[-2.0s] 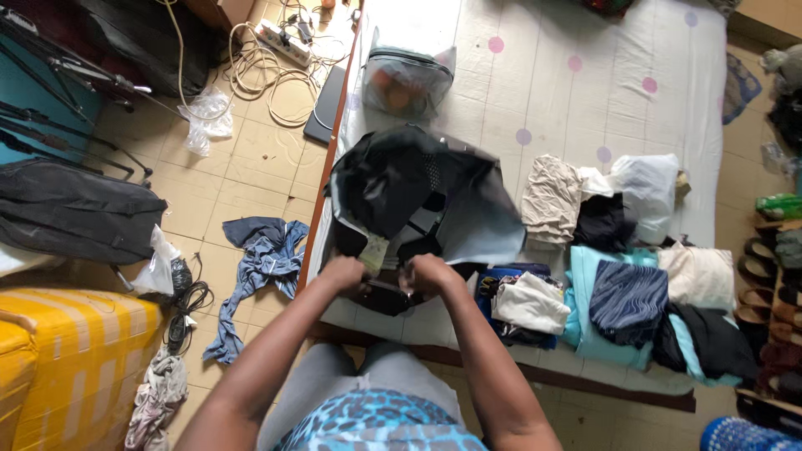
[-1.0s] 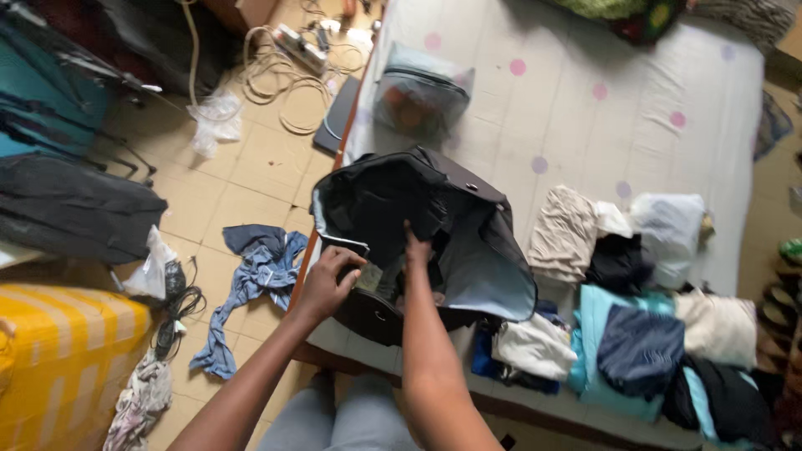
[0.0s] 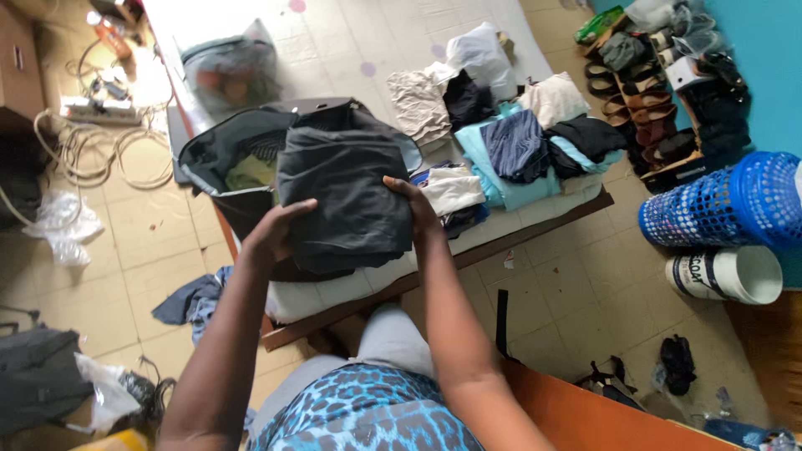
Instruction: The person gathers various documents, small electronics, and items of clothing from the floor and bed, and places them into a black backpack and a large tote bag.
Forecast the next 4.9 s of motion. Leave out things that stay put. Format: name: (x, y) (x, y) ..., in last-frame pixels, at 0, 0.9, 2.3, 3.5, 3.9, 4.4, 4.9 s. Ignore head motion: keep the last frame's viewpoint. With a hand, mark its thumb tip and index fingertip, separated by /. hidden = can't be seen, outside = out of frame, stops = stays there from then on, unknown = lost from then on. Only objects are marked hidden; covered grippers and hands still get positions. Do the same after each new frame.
folded dark gray garment: (345, 194) (514, 191) (532, 195) (461, 187) stops
bundle of folded white and navy clothes: (451, 190) (451, 190) (466, 162) (528, 159) (527, 143) (538, 147) (538, 147)
left hand: (309, 202)/(317, 200) (442, 206)/(420, 205) (452, 184)/(438, 176) (494, 173)/(482, 167) (489, 165)/(475, 159) (402, 174)/(396, 167) (296, 229)/(253, 213)
right hand: (389, 176)/(373, 178) (526, 203)/(518, 205) (541, 209)/(533, 212) (532, 181)/(532, 171) (528, 167)/(538, 173) (416, 158)/(416, 153) (314, 195)/(323, 203)

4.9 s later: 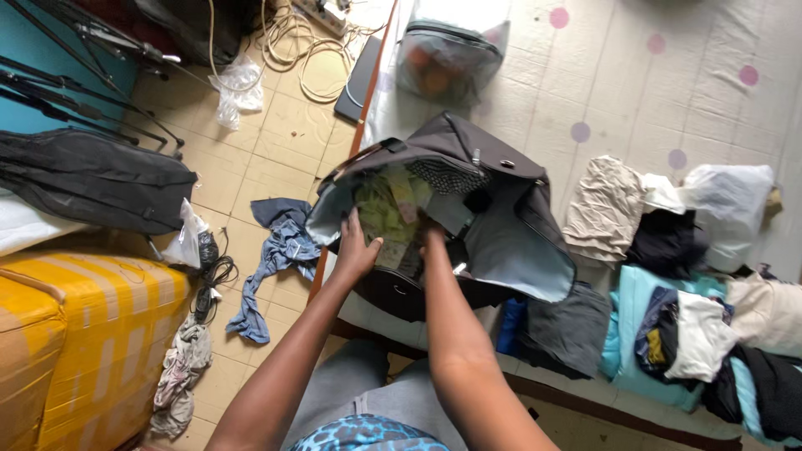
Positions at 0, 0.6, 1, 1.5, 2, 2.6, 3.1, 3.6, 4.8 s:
folded light green printed cloth: (391, 210) (395, 217) (473, 209) (556, 266) (612, 302) (621, 278) (613, 204) (619, 194) (619, 194)
black and white checkered garment: (445, 175) (445, 175) (445, 175) (445, 175) (445, 175) (445, 175) (445, 175) (445, 175) (437, 201)
left hand: (381, 241)/(353, 205) (372, 219)/(355, 201) (439, 197)/(452, 187) (523, 228)/(536, 227) (586, 211)/(579, 219) (595, 210)/(567, 192) (561, 218)/(544, 206) (523, 214)/(516, 205) (434, 171)/(426, 144)
right hand: (416, 207)/(420, 215) (412, 204)/(412, 197) (454, 224)/(474, 197) (579, 264)/(572, 248) (635, 301)/(616, 283) (645, 270)/(624, 255) (631, 199)/(624, 194) (554, 193)/(554, 188) (465, 206)/(463, 190)

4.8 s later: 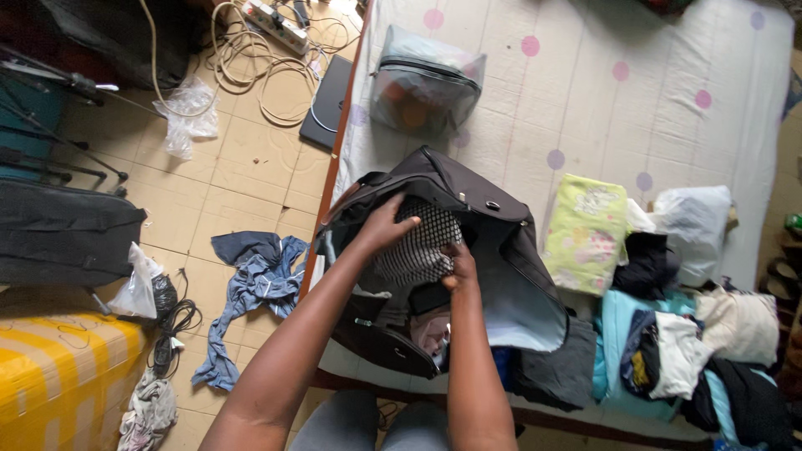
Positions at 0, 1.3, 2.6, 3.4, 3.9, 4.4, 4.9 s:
black and white checkered garment: (420, 247) (583, 323) (663, 314) (656, 365) stops
folded light gray garment: (400, 273) (400, 273) (400, 273) (400, 273) (400, 273) (388, 292) (379, 289)
left hand: (417, 220)/(405, 189) (587, 334)/(580, 322) (644, 324)/(633, 307) (590, 328)/(611, 304) (431, 340)/(411, 337) (375, 344)/(352, 295) (378, 320)/(345, 282)
right hand: (446, 247)/(442, 228) (577, 335)/(573, 318) (695, 333)/(687, 315) (579, 317)/(583, 304) (460, 295)/(462, 284) (386, 284)/(410, 273) (381, 278)/(391, 253)

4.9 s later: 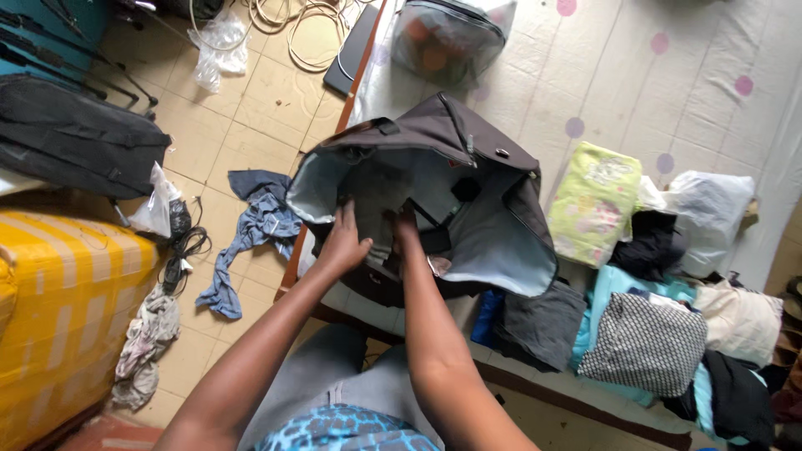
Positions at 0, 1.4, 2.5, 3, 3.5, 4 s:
folded light gray garment: (376, 203) (537, 285) (553, 309) stops
brown knitted sweater: hidden (369, 223) (378, 248) (367, 244) (406, 201) (527, 254)
left hand: (372, 239)/(347, 197) (501, 282)/(511, 272) (374, 246)/(358, 213) (368, 237)/(348, 204) (381, 204)/(366, 179) (463, 214)/(491, 220)
right hand: (383, 206)/(398, 187) (513, 291)/(518, 275) (395, 236)/(400, 220) (360, 245)/(371, 237) (421, 196)/(420, 188) (571, 242)/(542, 226)

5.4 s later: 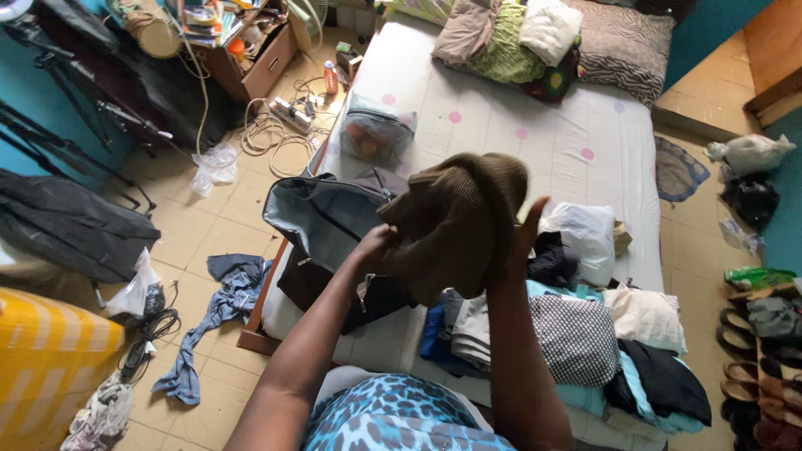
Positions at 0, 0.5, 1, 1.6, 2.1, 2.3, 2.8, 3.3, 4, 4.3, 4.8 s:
brown knitted sweater: (454, 223) (444, 221) (426, 205) (415, 196) (422, 216) (429, 207) (520, 210) (471, 329) (473, 308) (489, 319) (489, 319)
left hand: (403, 239)/(414, 235) (426, 202)/(431, 197) (394, 179)/(404, 168) (356, 163)/(390, 160) (386, 177)/(387, 166) (391, 152)/(369, 129) (457, 181)/(469, 164) (430, 318)/(438, 302) (437, 320)/(463, 294) (459, 309)/(467, 286) (388, 308)/(386, 302)
right hand: (535, 201)/(481, 185) (524, 173)/(463, 165) (477, 175)/(482, 152) (502, 186)/(482, 177) (498, 190)/(503, 181) (522, 179)/(522, 171) (590, 226)/(605, 209) (522, 360)/(527, 350) (480, 362)/(487, 321) (481, 294)/(479, 281) (407, 304)/(400, 304)

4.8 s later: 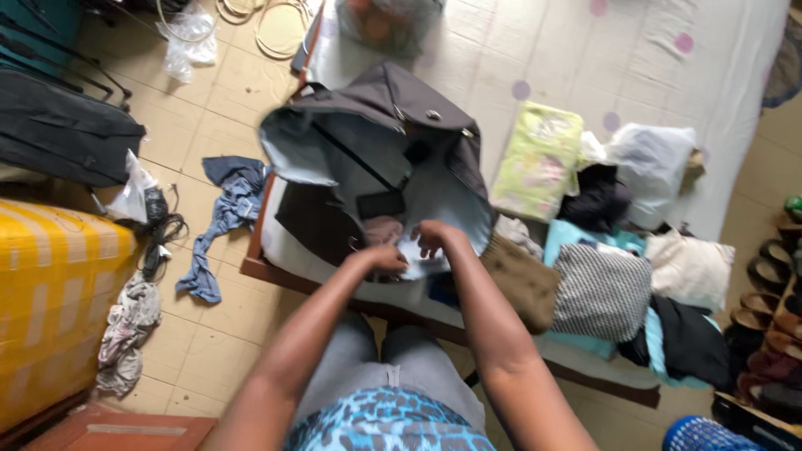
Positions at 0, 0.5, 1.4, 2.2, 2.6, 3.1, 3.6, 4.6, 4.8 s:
large dark tote bag with light blue lining: (378, 173) (378, 173) (378, 173) (378, 173) (378, 173) (378, 173) (378, 173) (418, 173) (413, 172)
pale pink garment: (382, 231) (366, 244) (396, 172) (593, 259) (640, 269) (545, 288) (548, 280) (561, 304) (561, 304)
left hand: (402, 253)/(399, 242) (363, 214)/(335, 196) (368, 169)/(376, 162) (559, 233)/(576, 206) (587, 249)/(600, 231) (519, 266)/(525, 244) (511, 284)/(529, 267) (399, 207)/(400, 201) (394, 200)/(395, 193)
right hand: (423, 244)/(414, 240) (384, 257)/(379, 231) (438, 196)/(416, 178) (587, 247)/(599, 220) (619, 266)/(635, 252) (551, 295)/(565, 282) (537, 295)/(541, 271) (422, 209)/(421, 204) (417, 214)/(417, 202)

